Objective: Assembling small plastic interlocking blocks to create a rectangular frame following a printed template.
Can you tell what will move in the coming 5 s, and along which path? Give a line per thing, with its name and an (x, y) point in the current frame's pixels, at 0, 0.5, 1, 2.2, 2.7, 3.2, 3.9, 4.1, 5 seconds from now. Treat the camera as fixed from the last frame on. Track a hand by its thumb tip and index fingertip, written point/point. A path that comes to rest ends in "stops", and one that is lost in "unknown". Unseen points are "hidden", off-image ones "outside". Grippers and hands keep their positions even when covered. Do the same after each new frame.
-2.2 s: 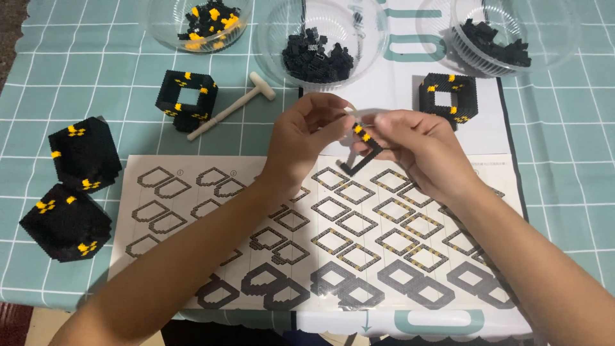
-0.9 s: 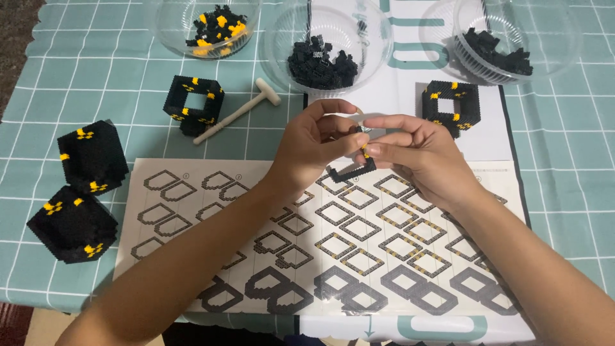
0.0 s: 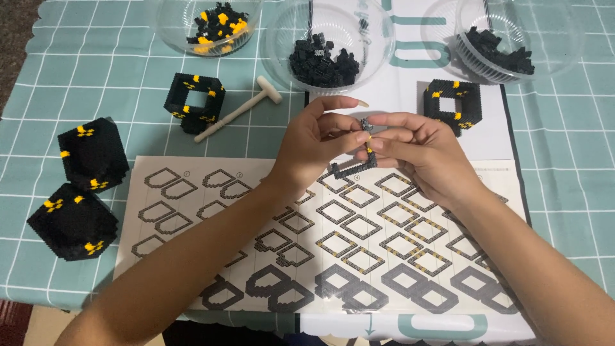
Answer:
black and yellow block frame: (362, 157) (361, 156) (359, 157) (351, 157) (356, 151) (365, 125) (356, 131) (356, 131) (353, 136)
small black block: hidden hidden hidden hidden (381, 153) (390, 141) (393, 141) (394, 140) (395, 132)
left hand: (366, 138)/(359, 104) (367, 138)/(361, 109) (365, 136)/(361, 111) (375, 147)/(377, 117) (370, 164)/(368, 115) (366, 147)/(355, 97) (374, 155)/(371, 124) (374, 154)/(372, 125) (373, 157)/(371, 132)
right hand: (375, 145)/(367, 119) (374, 146)/(365, 118) (371, 149)/(364, 119) (521, 17)/(513, 11) (391, 147)/(382, 135) (389, 155)/(381, 138) (390, 154)/(382, 135) (391, 153)/(382, 133) (399, 142)/(391, 127)

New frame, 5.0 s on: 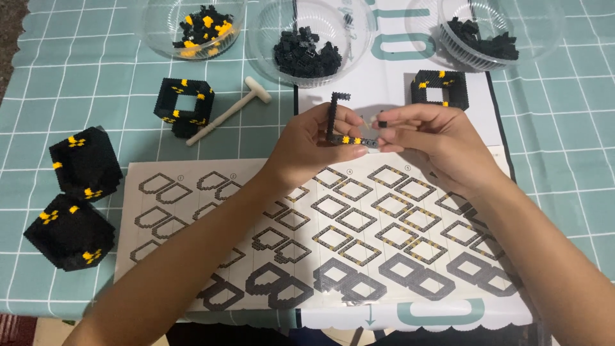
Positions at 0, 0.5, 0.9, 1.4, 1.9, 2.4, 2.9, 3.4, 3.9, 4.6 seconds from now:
left hand: (361, 151)/(359, 127) (363, 152)/(362, 140) (362, 146)/(362, 135) (362, 150)/(360, 135) (366, 147)/(363, 128) (366, 149)/(362, 127) (367, 148)/(360, 123) (366, 146)/(356, 119) (362, 146)/(353, 124) (362, 146)/(355, 132)
right hand: (387, 135)/(378, 121) (384, 137)/(375, 125) (382, 141)/(378, 122) (380, 144)/(377, 128) (379, 143)/(378, 125) (377, 145)/(377, 128) (377, 145)/(378, 127) (379, 143)/(377, 127) (380, 140)/(378, 127) (383, 135)/(379, 125)

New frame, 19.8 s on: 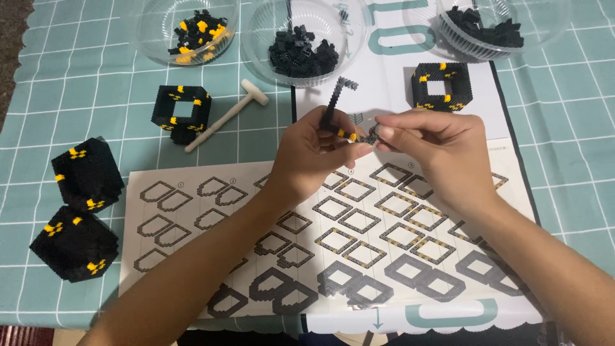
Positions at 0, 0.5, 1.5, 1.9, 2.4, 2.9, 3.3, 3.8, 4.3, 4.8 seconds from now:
left hand: (368, 150)/(354, 133) (367, 147)/(348, 112) (366, 144)/(344, 108) (368, 146)/(348, 107) (365, 144)/(351, 109) (366, 146)/(354, 112) (365, 144)/(353, 113) (366, 140)/(355, 124) (364, 140)/(355, 115) (363, 143)/(362, 118)
right hand: (379, 132)/(377, 121) (375, 133)/(373, 121) (374, 136)/(369, 116) (378, 134)/(373, 118) (372, 141)/(371, 113) (375, 143)/(374, 112) (373, 144)/(374, 110) (504, 6)/outside outside (432, 61)/(428, 39)

